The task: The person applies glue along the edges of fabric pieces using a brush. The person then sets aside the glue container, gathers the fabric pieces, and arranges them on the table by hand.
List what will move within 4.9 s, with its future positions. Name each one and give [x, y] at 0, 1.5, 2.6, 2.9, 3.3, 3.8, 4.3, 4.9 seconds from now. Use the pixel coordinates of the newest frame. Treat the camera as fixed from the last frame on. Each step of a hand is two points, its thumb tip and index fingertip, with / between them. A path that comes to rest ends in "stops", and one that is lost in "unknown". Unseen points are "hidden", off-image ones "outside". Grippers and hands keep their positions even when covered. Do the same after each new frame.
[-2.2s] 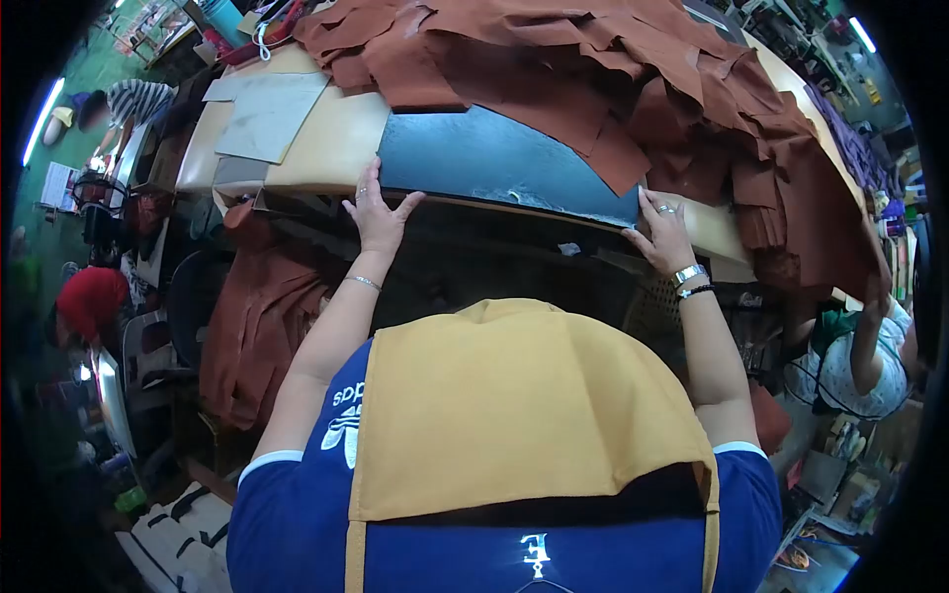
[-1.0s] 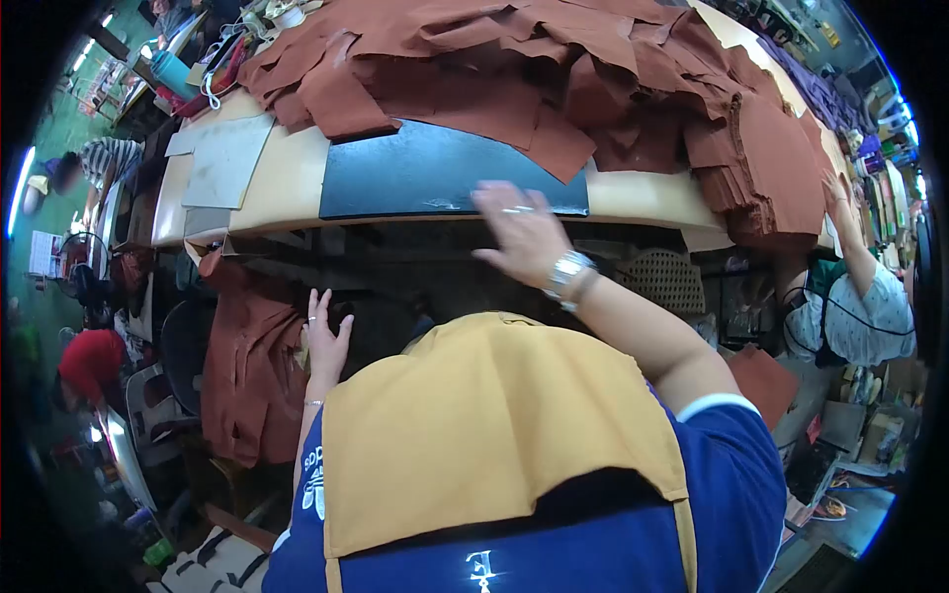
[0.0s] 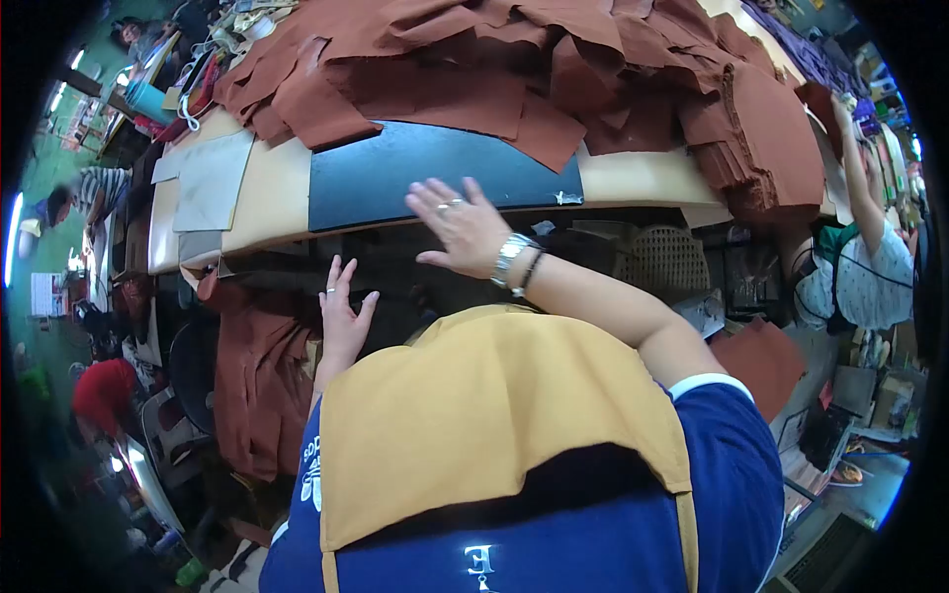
left hand: [374, 295]/[353, 261] [411, 300]/[397, 260] [413, 332]/[397, 297] [409, 313]/[399, 280] [268, 318]/[245, 290] [221, 300]/[218, 296] [240, 317]/[230, 312] [221, 273]/[220, 273]
right hand: [423, 259]/[415, 199] [570, 211]/[574, 204] [603, 237]/[616, 231] [430, 281]/[411, 266] [263, 254]/[273, 303] [212, 261]/[214, 257] [220, 273]/[224, 267] [197, 269]/[199, 263]

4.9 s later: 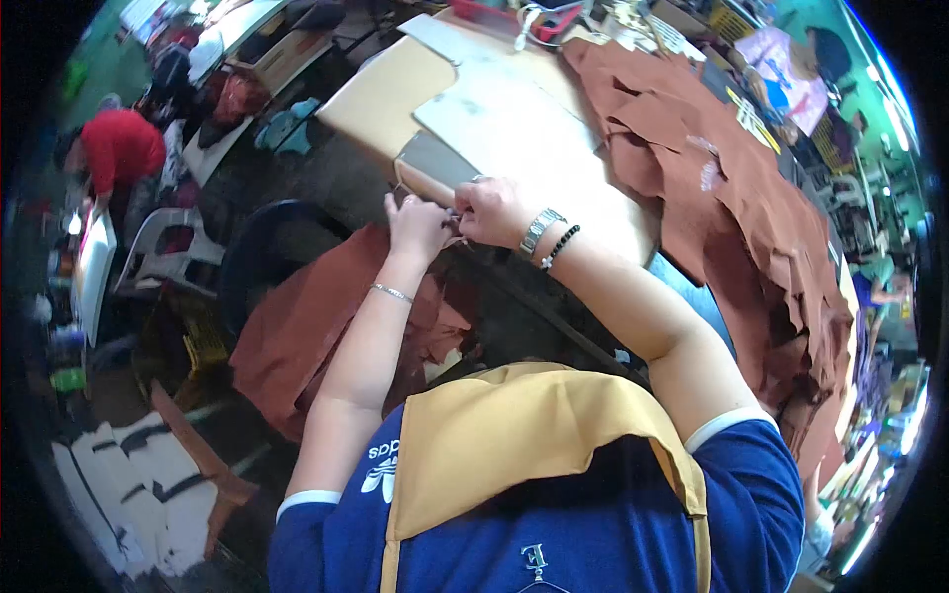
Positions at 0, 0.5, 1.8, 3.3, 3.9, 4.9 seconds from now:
small pink case: hidden [669, 297] [549, 298] [479, 320] [436, 201] hidden
left hand: [450, 227]/[443, 224] [565, 255]/[558, 224] [569, 312]/[562, 287] [501, 332]/[489, 292] [417, 304]/[415, 302] [424, 221]/[419, 221]
right hand: [460, 216]/[463, 210] [719, 323]/[714, 315] [745, 405]/[750, 401] [494, 322]/[492, 307] [456, 201]/[452, 193] [592, 277]/[594, 270]

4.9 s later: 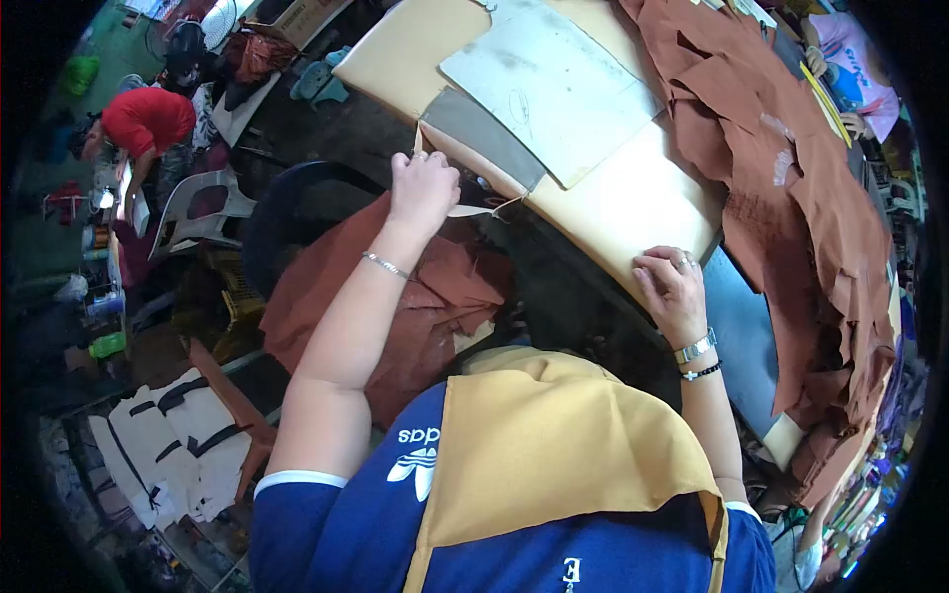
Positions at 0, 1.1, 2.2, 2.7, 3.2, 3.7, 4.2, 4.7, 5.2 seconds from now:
pale grey pattern board: [550, 92] [550, 92] [550, 92] [567, 87] [583, 83] [603, 99] [597, 109] stops
bundle of brown fabric pieces: [403, 304] [403, 304] [403, 304] [403, 304] [403, 304] [403, 304] [403, 304] [369, 311] [372, 310]
left hand: [453, 189]/[447, 190] [423, 161]/[420, 163] [510, 200]/[503, 203] unknown
right hand: [640, 273]/[642, 264] [636, 270]/[641, 265] [637, 272]/[643, 268] [640, 273]/[644, 272] [639, 273]/[644, 272] [640, 270]/[644, 269] [639, 270]/[639, 264] [431, 251]/[479, 222] [445, 265]/[448, 235]

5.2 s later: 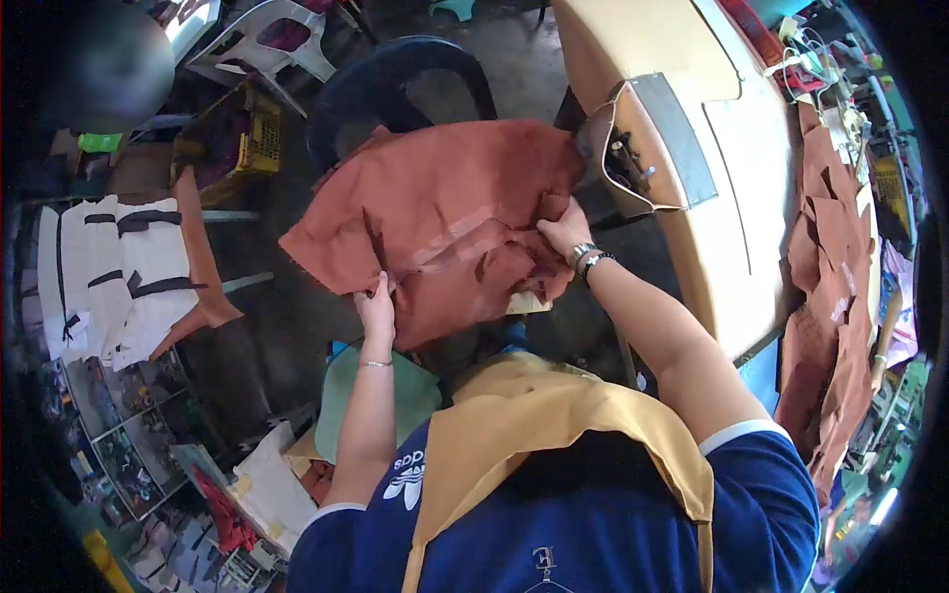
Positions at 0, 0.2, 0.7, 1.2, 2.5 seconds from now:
bundle of brown fabric pieces: [442, 225] [433, 223] [514, 131] [725, 121] [806, 193]
large pile of brown fabric sheets: [830, 296] [830, 296] [830, 296] [830, 296] [830, 416]
left hand: [382, 271]/[367, 268] [365, 271]/[353, 268] [315, 86]/[299, 67] [630, 12]/outside [860, 288]/[829, 282]
right hand: [536, 222]/[551, 196] [497, 219]/[507, 178] [624, 154]/[646, 89] [735, 205]/[749, 199] [760, 454]/[793, 456]

